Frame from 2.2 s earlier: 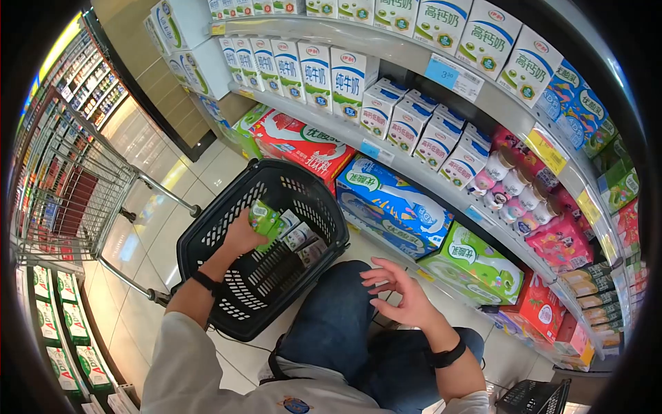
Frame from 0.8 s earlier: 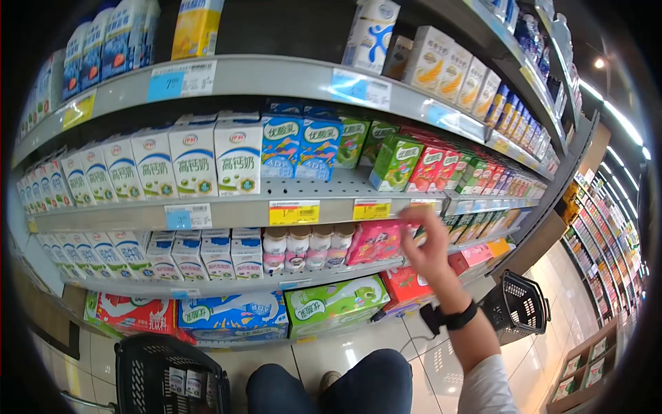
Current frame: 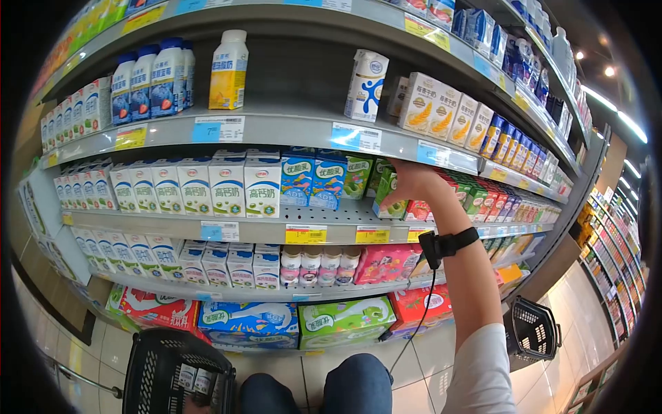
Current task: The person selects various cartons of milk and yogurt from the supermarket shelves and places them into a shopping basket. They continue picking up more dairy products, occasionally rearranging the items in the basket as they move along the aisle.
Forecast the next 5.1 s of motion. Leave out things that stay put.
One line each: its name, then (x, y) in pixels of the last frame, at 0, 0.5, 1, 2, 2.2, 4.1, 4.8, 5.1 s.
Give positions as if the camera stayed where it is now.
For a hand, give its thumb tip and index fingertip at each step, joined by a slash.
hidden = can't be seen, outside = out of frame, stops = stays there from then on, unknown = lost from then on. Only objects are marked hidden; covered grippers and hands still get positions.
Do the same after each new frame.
light green yogurt drink carton pack: (390, 195) (389, 195) (382, 194) (178, 382) (191, 398) hidden hidden (205, 406)
red yogurt drink carton pack: (418, 209) (418, 209) (418, 209) (418, 209) (418, 209) (418, 196) (240, 382) (235, 397)
left hand: (209, 406)/(194, 393) (207, 409)/(188, 397) (199, 406)/(186, 394) (184, 395)/(168, 384) (195, 407)/(181, 398) (186, 385)/(182, 370) (241, 402)/(228, 383) (225, 413)/(215, 390)
right hand: (384, 210)/(385, 149) (384, 209)/(383, 155) (384, 214)/(387, 179) (284, 356)/(279, 337) (327, 344)/(325, 330) (422, 211)/(427, 174) (245, 410)/(247, 355) outside/(224, 381)

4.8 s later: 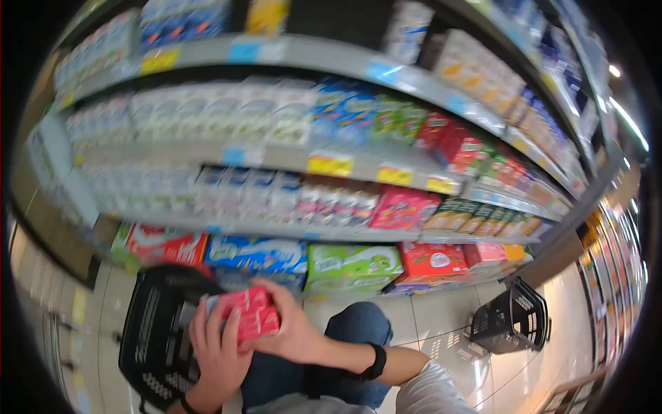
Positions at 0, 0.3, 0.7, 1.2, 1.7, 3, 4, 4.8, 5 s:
red yogurt drink carton pack: (246, 315) (233, 334) (179, 316) (185, 342) (184, 337) hidden hidden (185, 341) (185, 341)
red yogurt drink carton pack: (462, 151) hidden hidden hidden hidden hidden (466, 156) (463, 176) (408, 265)
left hand: (245, 337)/(235, 311) (225, 351)/(218, 324) (184, 329)/(166, 311) (189, 350)/(177, 340) (192, 345)/(177, 336) (173, 339)/(181, 334) (243, 344)/(225, 317) (322, 346)/(305, 316) (344, 333)/(340, 315)
right hand: (248, 345)/(257, 283) (227, 352)/(228, 315) (252, 326)/(246, 296) (401, 311)/(401, 296) (396, 313)/(397, 300) (501, 229)/(509, 210) (461, 163)/(466, 128) (475, 174)/(493, 148) (426, 251)/(460, 214)

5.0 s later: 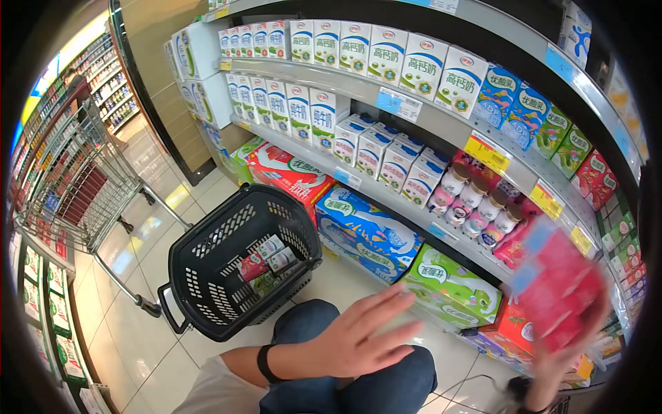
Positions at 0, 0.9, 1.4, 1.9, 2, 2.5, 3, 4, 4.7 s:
red yogurt drink carton pack: (556, 285) (251, 239) (226, 279) (235, 273) (234, 272) (237, 280) stops
white high-calcium milk carton pack: (460, 83) (460, 83) (460, 83) (460, 83) (460, 83) (460, 83) (460, 83) (466, 71) (484, 69)
left hand: (405, 347)/(417, 324) (250, 258)/(245, 228) (223, 289)/(218, 270) (234, 280)/(226, 269) (234, 282)/(224, 268) (237, 282)/(226, 278) (267, 277)/(253, 268) (341, 288)/(333, 259) (455, 171)/(422, 106)
right hand: (546, 303)/(600, 271) (330, 302)/(321, 284) (321, 315)/(312, 309) (324, 323)/(313, 313) (325, 319)/(314, 310) (364, 294)/(357, 281) (480, 90)/(492, 56) (468, 77)/(475, 31) (474, 88)/(487, 50)

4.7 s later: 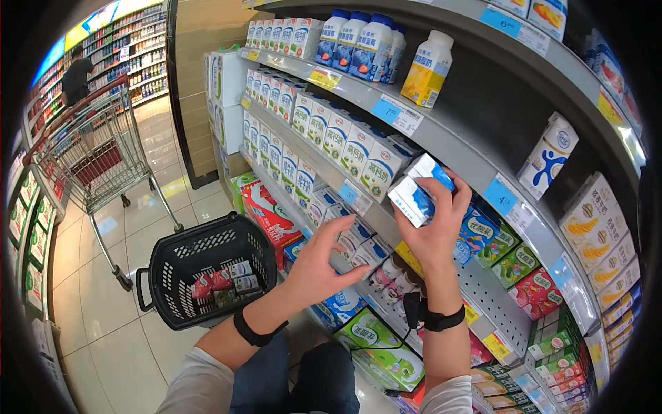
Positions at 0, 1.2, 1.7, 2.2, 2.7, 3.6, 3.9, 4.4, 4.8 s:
white high-calcium milk carton pack: (422, 190) (221, 252) (206, 294) hidden hidden hidden hidden hidden hidden
left hand: (364, 270)/(350, 217) (227, 274)/(207, 240) (204, 296)/(208, 275) (210, 310)/(211, 298) (222, 273)/(223, 265) (268, 282)/(275, 262) (304, 261)/(314, 240) (383, 185)/(411, 141) (414, 181)/(416, 143)
right hand: (405, 207)/(423, 179) (263, 306)/(270, 267) (322, 336)/(324, 325) (362, 327)/(358, 319) (451, 210)/(471, 192) (453, 199)/(479, 192) (451, 205)/(476, 195) (458, 219)/(481, 193) (458, 214)/(482, 191)

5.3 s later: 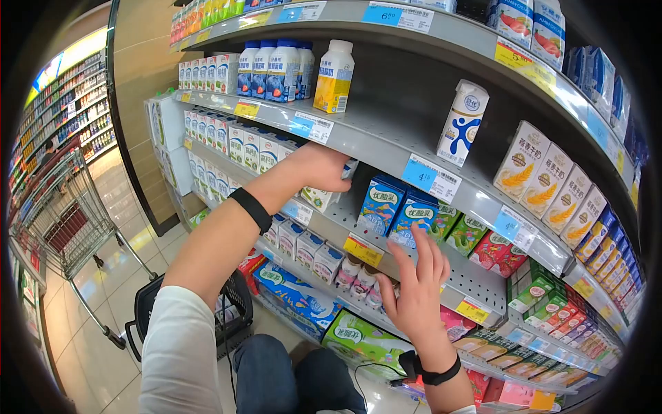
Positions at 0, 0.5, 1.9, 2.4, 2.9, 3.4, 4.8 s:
white high-calcium milk carton pack: (326, 186) (320, 193) (214, 328) (216, 330) (215, 327) (211, 325) hidden
left hand: (345, 183)/(345, 158) (329, 189)/(334, 156) (209, 327)/(213, 320) (213, 331)/(215, 325) (214, 327)/(222, 309) (208, 335)/(201, 316) (198, 339)/(203, 325)
right hand: (383, 277)/(396, 244) (395, 304)/(390, 290) (296, 344)/(291, 344) (301, 350)/(297, 351) (303, 350)/(298, 351) (309, 354)/(302, 354) (360, 351)/(350, 344)

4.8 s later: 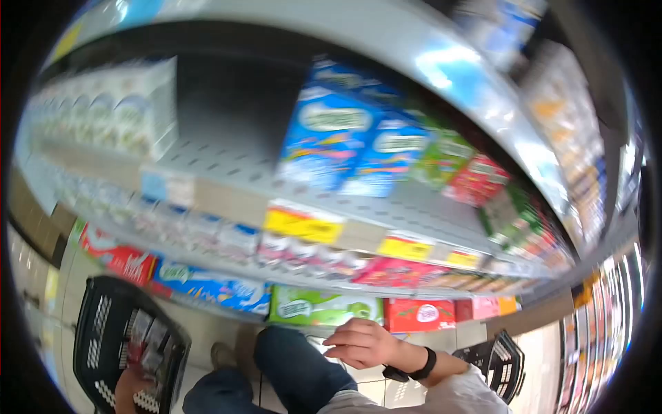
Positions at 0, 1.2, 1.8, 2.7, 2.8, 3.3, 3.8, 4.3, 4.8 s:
dark green and white drink carton pack: hidden (533, 244) (525, 241) (524, 238) (525, 237) (530, 237) (551, 271) (469, 386) (365, 382)
left hand: (151, 384)/(143, 363) outside/(365, 386) (362, 413)/(347, 385) (352, 407)/(339, 379) (350, 406)/(337, 379) (345, 406)/(329, 379) (354, 404)/(341, 375) (436, 402)/(450, 361) (379, 404)/(357, 362)
right hand: (342, 351)/(329, 352) (524, 256)/(543, 219) (521, 251)/(534, 204) (524, 249)/(535, 205) (524, 250)/(535, 205) (528, 252)/(538, 207) (542, 285)/(567, 263) (480, 391)/(503, 362) (517, 270)/(542, 229)

